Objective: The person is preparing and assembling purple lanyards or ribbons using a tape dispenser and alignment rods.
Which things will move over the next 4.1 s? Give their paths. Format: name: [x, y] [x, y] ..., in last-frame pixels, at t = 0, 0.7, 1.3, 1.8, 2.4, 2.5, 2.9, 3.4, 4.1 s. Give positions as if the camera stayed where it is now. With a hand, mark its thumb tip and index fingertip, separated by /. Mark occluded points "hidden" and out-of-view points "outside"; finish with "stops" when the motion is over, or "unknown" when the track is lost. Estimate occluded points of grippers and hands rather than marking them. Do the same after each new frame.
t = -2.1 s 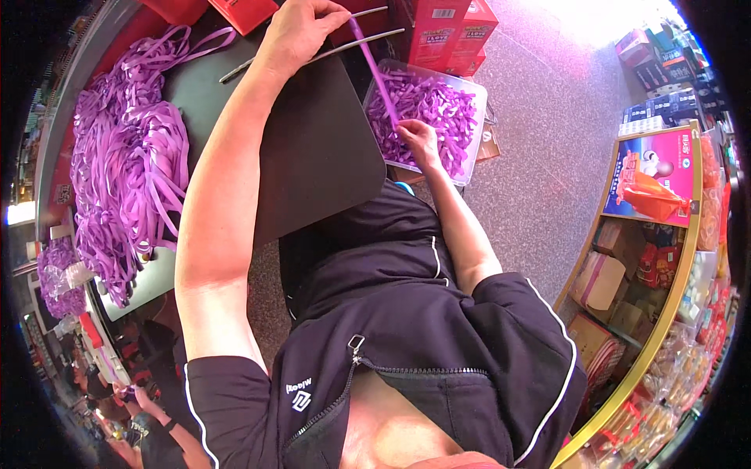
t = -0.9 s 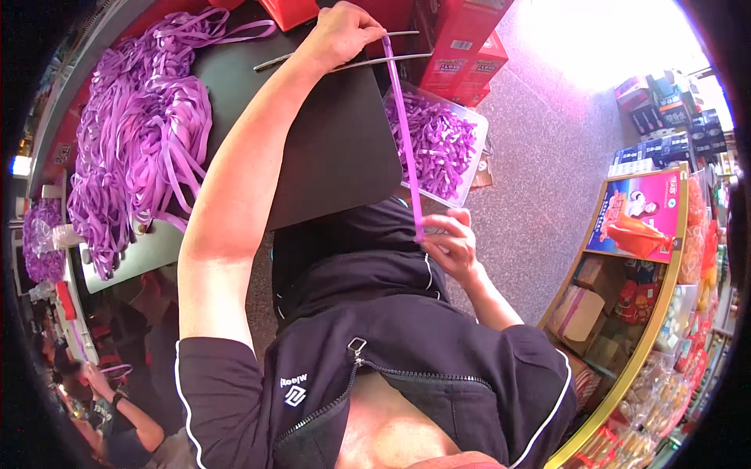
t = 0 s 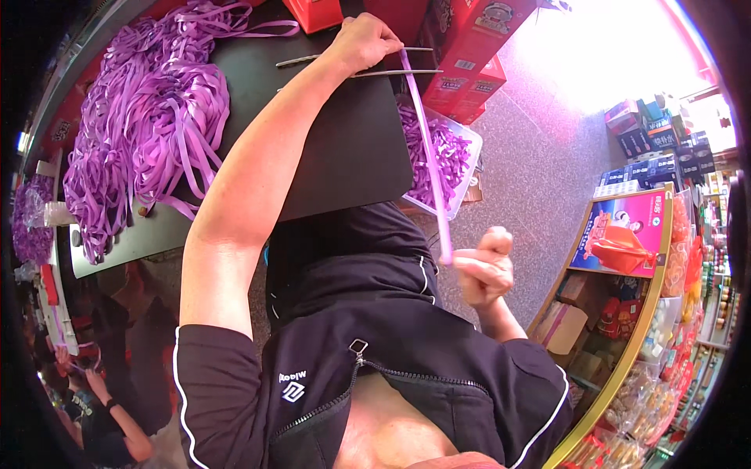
purple ribbon lanyard: [429, 155] [405, 32] [404, 67] [406, 105] [421, 97] [419, 85] [406, 38] [409, 63] [408, 67]

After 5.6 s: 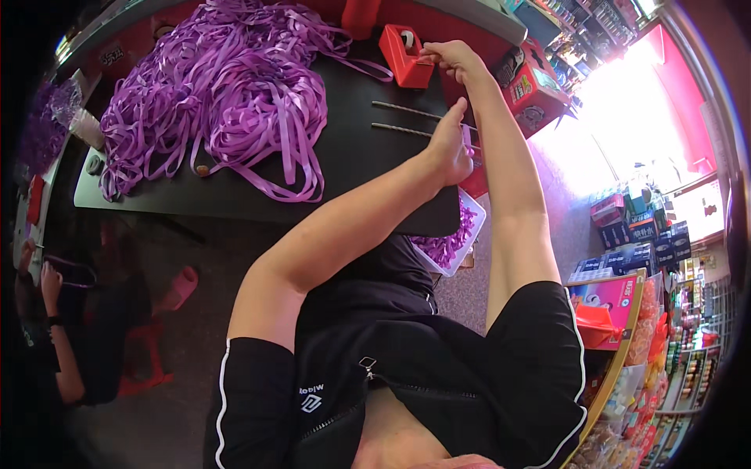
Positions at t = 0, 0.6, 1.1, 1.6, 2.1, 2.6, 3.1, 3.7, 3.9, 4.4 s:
piece of clear tape: hidden [416, 46] [421, 61] [421, 60] [422, 61] [420, 59] [456, 88] [466, 103] [469, 108] [477, 122]
right hand: [426, 36]/[423, 42] [420, 42]/[424, 48] [431, 63]/[428, 71] [424, 66]/[422, 75] [423, 66]/[419, 74] [425, 63]/[420, 72] [471, 78]/[460, 93] [490, 115]/[473, 130] [488, 121]/[470, 130] [487, 129]/[481, 128]

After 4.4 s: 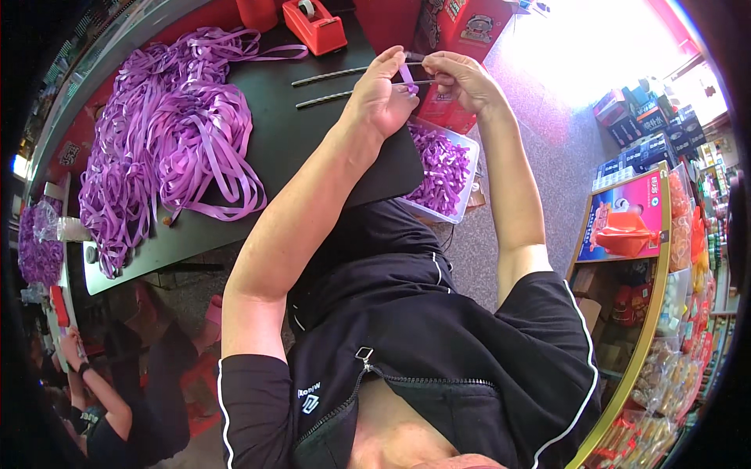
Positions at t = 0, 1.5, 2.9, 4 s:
right hand: [430, 60]/[423, 62] [406, 85]/[389, 76] [420, 78]/[405, 79] [431, 69]/[407, 81]

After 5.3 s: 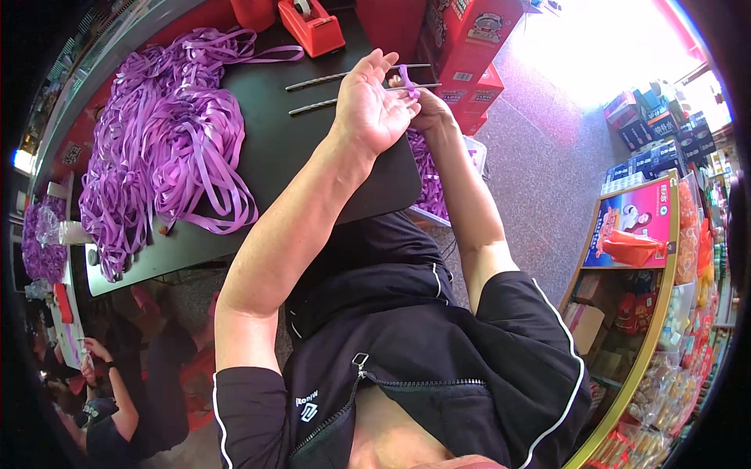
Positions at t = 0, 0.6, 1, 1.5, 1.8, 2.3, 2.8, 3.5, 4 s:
left hand: [378, 51]/[401, 56] [376, 50]/[388, 60] [370, 45]/[388, 57] [373, 44]/[392, 54] [371, 42]/[393, 54] [372, 42]/[393, 55] [388, 46]/[403, 57] [365, 141]/[338, 103] [361, 145]/[338, 108]
right hand: [397, 82]/[389, 82] [405, 87]/[396, 90] [406, 64]/[426, 70] [410, 68]/[417, 69] [421, 71]/[424, 73] [425, 69]/[429, 71] [411, 73]/[412, 80] [402, 63]/[397, 63] [409, 85]/[408, 92]

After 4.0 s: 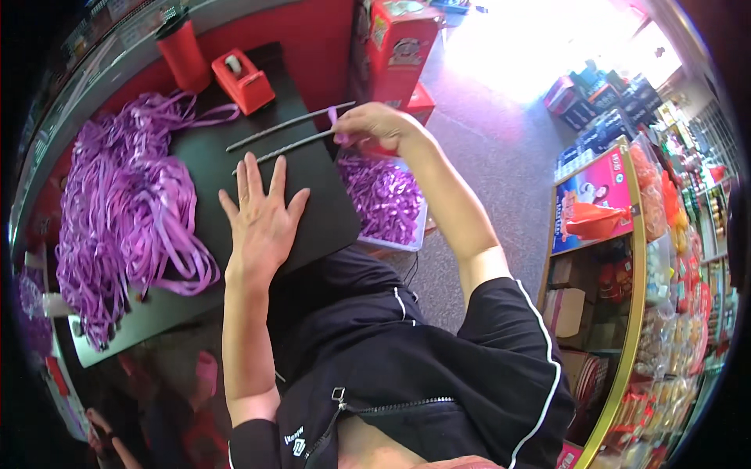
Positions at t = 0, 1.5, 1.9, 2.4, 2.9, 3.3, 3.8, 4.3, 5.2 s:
purple ribbon lanyard: [337, 124] [355, 117] [365, 114] [383, 118] hidden hidden hidden hidden hidden
right hand: [340, 125]/[340, 131] [352, 113]/[344, 103] [360, 107]/[354, 101] [376, 99]/[371, 100] [413, 232]/[415, 235] [419, 289]/[418, 283] [417, 300]/[414, 294] [388, 260]/[386, 260] [153, 194]/[152, 191]

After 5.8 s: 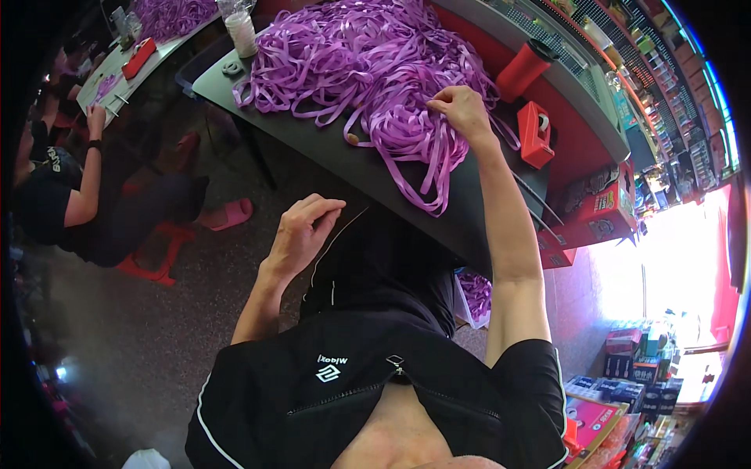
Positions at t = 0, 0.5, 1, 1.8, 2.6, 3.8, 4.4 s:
purple ribbon lanyard: hidden [418, 82] [454, 176] [559, 297] [553, 266] [537, 220] [532, 220]
left hand: [338, 214]/[342, 205] [345, 215]/[350, 207] [356, 224]/[363, 214] [554, 301]/[559, 296] [576, 199]/[576, 197] [548, 212]/[545, 207] [547, 210]/[546, 206]
right hand: [431, 105]/[437, 101] [418, 82]/[418, 78] [482, 180]/[476, 168] [580, 313]/[582, 300] [569, 248]/[564, 248] [546, 228]/[543, 220] [525, 224]/[524, 219]

